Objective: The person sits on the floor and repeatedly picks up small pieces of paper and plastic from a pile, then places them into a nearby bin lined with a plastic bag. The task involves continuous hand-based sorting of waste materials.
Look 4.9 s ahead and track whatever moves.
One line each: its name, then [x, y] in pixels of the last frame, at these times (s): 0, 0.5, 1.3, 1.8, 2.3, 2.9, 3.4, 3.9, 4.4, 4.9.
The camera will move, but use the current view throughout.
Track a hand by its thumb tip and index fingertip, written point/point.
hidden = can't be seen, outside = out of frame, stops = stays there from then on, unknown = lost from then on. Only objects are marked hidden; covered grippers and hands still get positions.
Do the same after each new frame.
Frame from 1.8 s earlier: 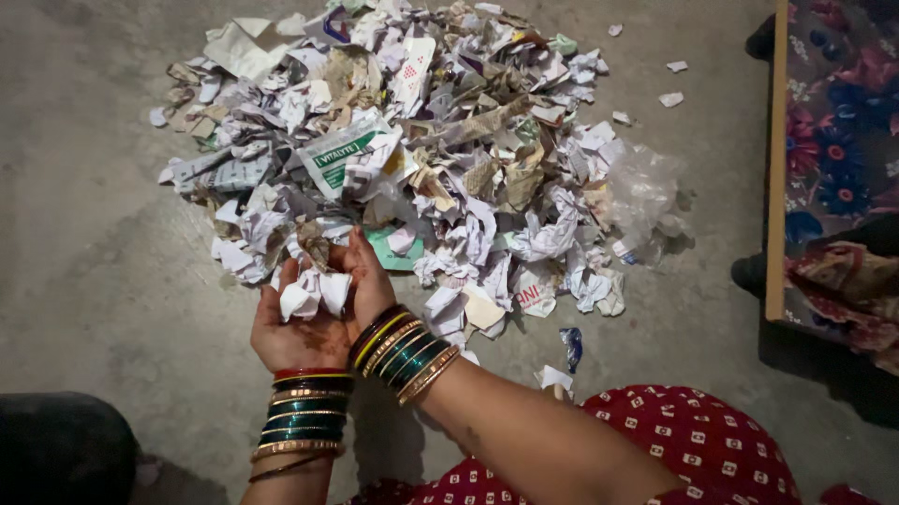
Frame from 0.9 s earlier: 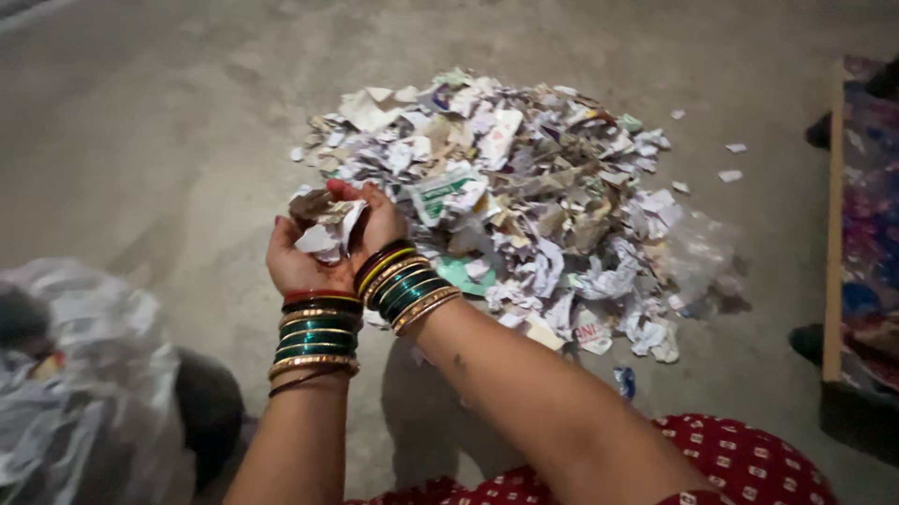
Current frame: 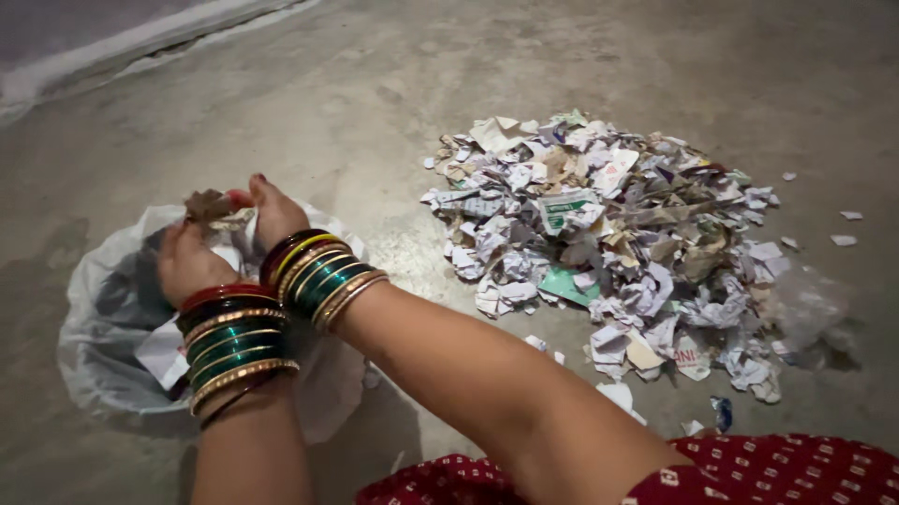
black bin lined with a white plastic bag: [169, 320] [169, 320] [169, 320] [169, 320] [169, 320] [227, 307] [294, 266] [364, 274] stops
handful of white and brown paper scraps: [225, 224] [307, 239] stops
handful of scraps with a mint green wrapper: [569, 286] [569, 286] [569, 286] [569, 286] [569, 286] [569, 286] [569, 286] [569, 286] [569, 286] [531, 295]
left hand: [194, 215]/[187, 203] [281, 167]/[238, 152] [503, 296]/[492, 285] [503, 308]/[477, 294] [489, 283]/[455, 282] [282, 289]/[321, 270] [368, 270]/[393, 252] [515, 296]/[531, 299] [526, 309]/[539, 314] [508, 308]/[521, 306]
right hand: [261, 178]/[231, 196] [350, 162]/[305, 163] [513, 303]/[518, 287] [518, 308]/[532, 283] [493, 282]/[480, 278] [340, 264]/[326, 260] [415, 263]/[404, 255] [531, 303]/[534, 274] [527, 312]/[528, 292] [524, 317]/[538, 295]

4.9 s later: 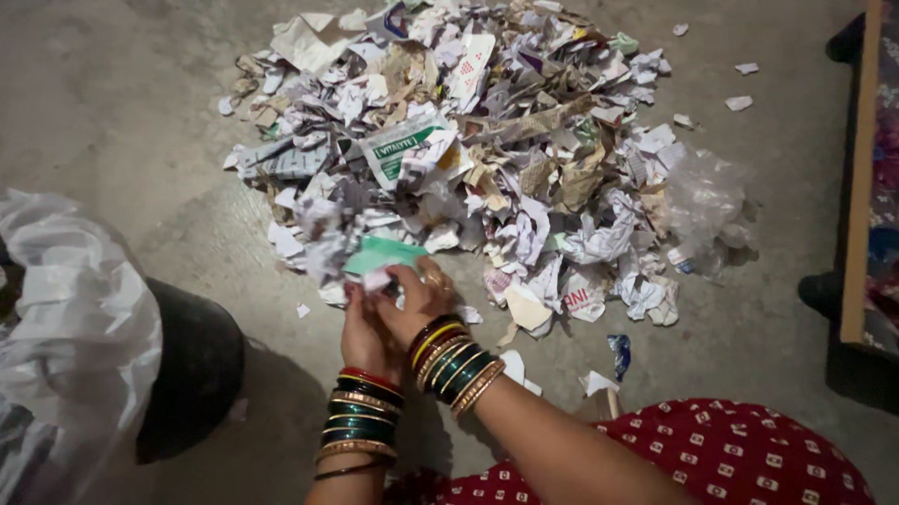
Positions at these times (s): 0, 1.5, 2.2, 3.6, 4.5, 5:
handful of scraps with a mint green wrapper: [382, 260] [319, 226] [125, 158] outside stops
left hand: [351, 290]/[376, 275] [282, 252]/[295, 218] [35, 220]/[93, 171] [127, 268]/[168, 249] [318, 276]/[301, 265] [304, 249]/[252, 228]
right hand: [373, 297]/[389, 259] [352, 239]/[337, 228] [202, 144]/[178, 135] [180, 290]/[169, 287] [263, 181]/[256, 179] [309, 161]/[303, 157]

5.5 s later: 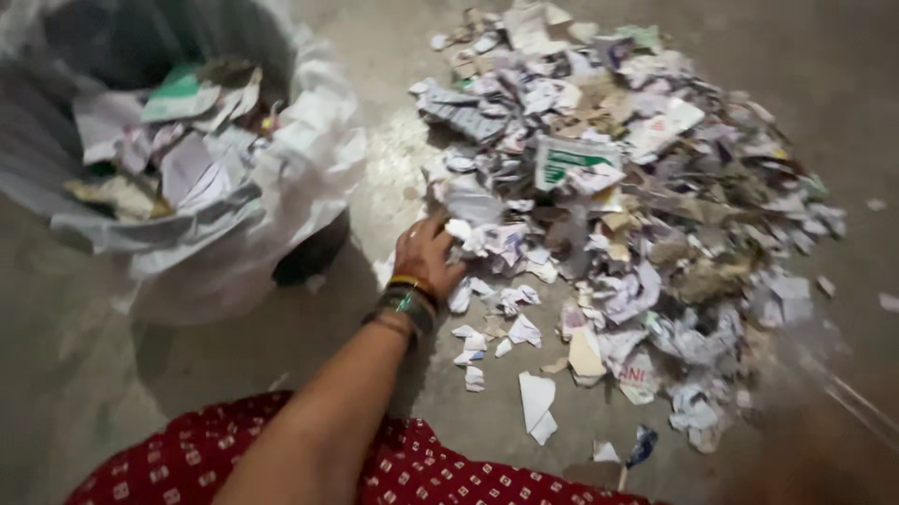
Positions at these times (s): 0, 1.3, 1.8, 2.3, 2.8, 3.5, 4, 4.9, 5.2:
handful of white paper scraps: hidden [459, 156] [454, 164] [399, 97] [170, 111] hidden hidden hidden hidden
left hand: [467, 261]/[457, 236] [455, 147]/[475, 160] [432, 147]/[469, 151] [351, 71]/[415, 71] [206, 96]/[139, 105] [428, 184]/[435, 174] [464, 275]/[463, 260] [464, 244]/[489, 238] [472, 248]/[498, 245]
right hand: [576, 163]/[566, 155] [477, 171]/[468, 159] [472, 150]/[464, 148] [422, 73]/[423, 49] [243, 99]/[265, 72] [428, 193]/[424, 178] [470, 304]/[479, 270] [474, 262]/[477, 238] [478, 261]/[481, 241]

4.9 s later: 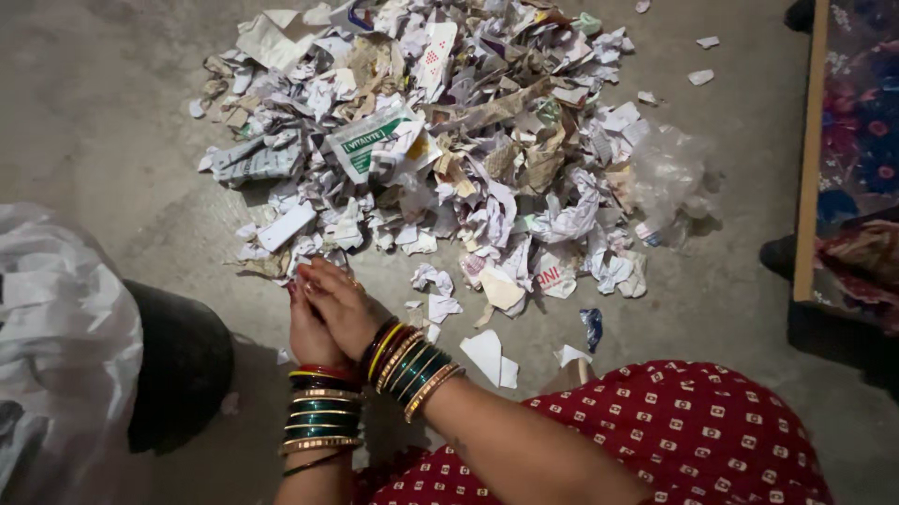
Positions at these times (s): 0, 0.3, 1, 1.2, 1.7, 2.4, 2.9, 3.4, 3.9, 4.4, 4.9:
handful of crumpled paper scraps: hidden hidden [279, 270] [190, 253] outside outside hidden hidden hidden hidden hidden
left hand: [295, 286]/[317, 263] [299, 286]/[325, 265] [251, 235]/[266, 222] [145, 215]/[162, 203] outside [94, 358]/[81, 347] outside [17, 401]/[4, 373] outside [333, 288]/[315, 258] [366, 297]/[343, 287]
right hand: [314, 295]/[303, 273] [315, 293]/[308, 272] [292, 196]/[267, 217] [214, 154]/[185, 184] outside [7, 441]/[6, 394] outside outside outside [336, 296]/[325, 258] [366, 304]/[363, 266]

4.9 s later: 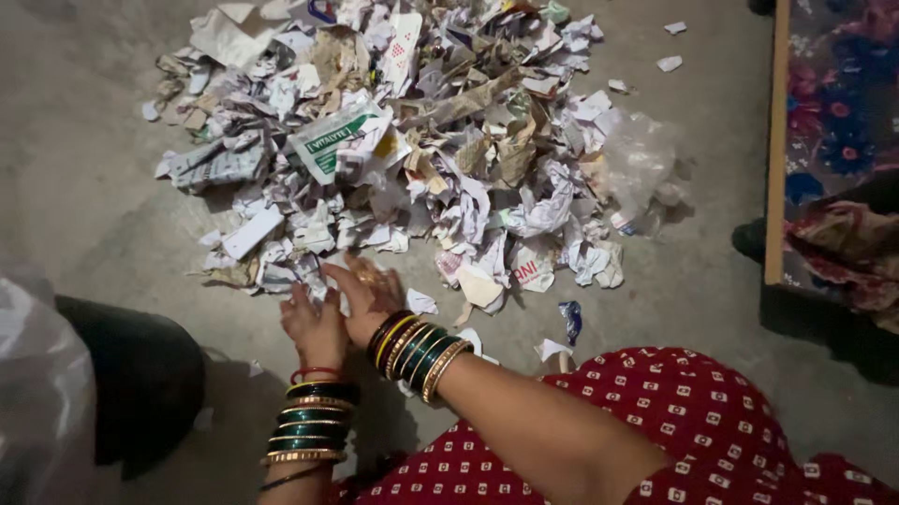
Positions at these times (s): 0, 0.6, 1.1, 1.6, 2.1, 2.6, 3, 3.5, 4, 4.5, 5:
handful of white and beige paper scraps: hidden hidden [312, 264] [319, 255] [323, 242] [328, 253] [332, 268] [312, 264] [165, 315] outside hidden
left hand: [335, 293]/[311, 285] [403, 340]/[415, 361] [339, 284]/[311, 261] [321, 278]/[288, 249] [328, 256]/[321, 244] [310, 259]/[314, 244] [265, 269]/[297, 244] [219, 275]/[272, 233] outside/[70, 286] outside outside
right hand: [332, 301]/[327, 262] [410, 326]/[413, 318] [339, 290]/[336, 239] [346, 291]/[336, 244] [342, 263]/[336, 238] [335, 257]/[335, 238] [355, 229]/[337, 220] [366, 196]/[318, 215] [233, 196]/[169, 231] outside outside

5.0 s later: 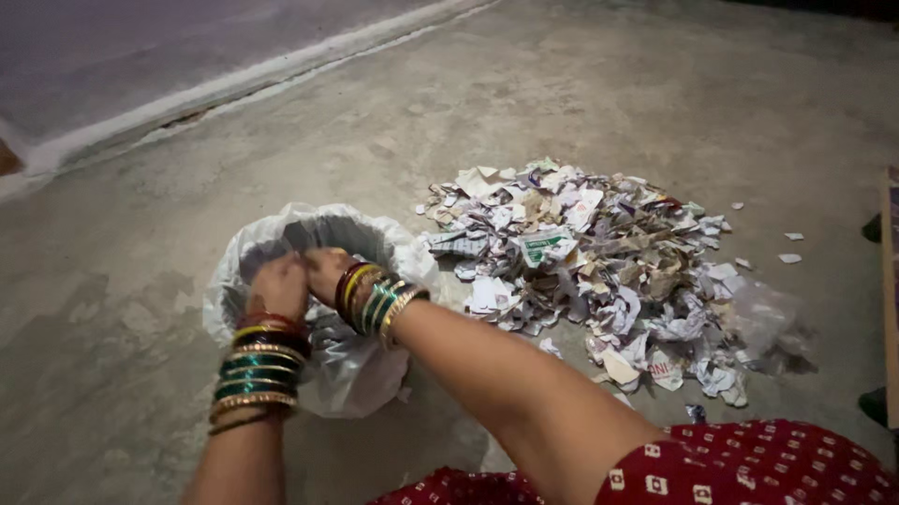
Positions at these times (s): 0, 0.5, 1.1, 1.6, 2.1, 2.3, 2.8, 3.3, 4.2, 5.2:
small bunch of torn white paper: hidden hidden hidden hidden [551, 260] [551, 260] [551, 260] [545, 283] [548, 281] [551, 267]
left hand: [298, 266]/[302, 265] [293, 260]/[288, 256] [295, 249]/[292, 241] [479, 262]/[477, 256] [496, 320]/[488, 315] [493, 336]/[482, 331] [490, 346]/[474, 339] [481, 340]/[481, 338] [498, 321]/[506, 323] [487, 303]/[497, 298]
right hand: [301, 263]/[303, 261] [307, 312]/[317, 305] [293, 255]/[292, 240] [473, 279]/[472, 259] [501, 326]/[498, 306] [508, 336]/[504, 314] [518, 333]/[515, 313] [505, 340]/[508, 340] [509, 326]/[507, 312] [509, 301]/[498, 301]

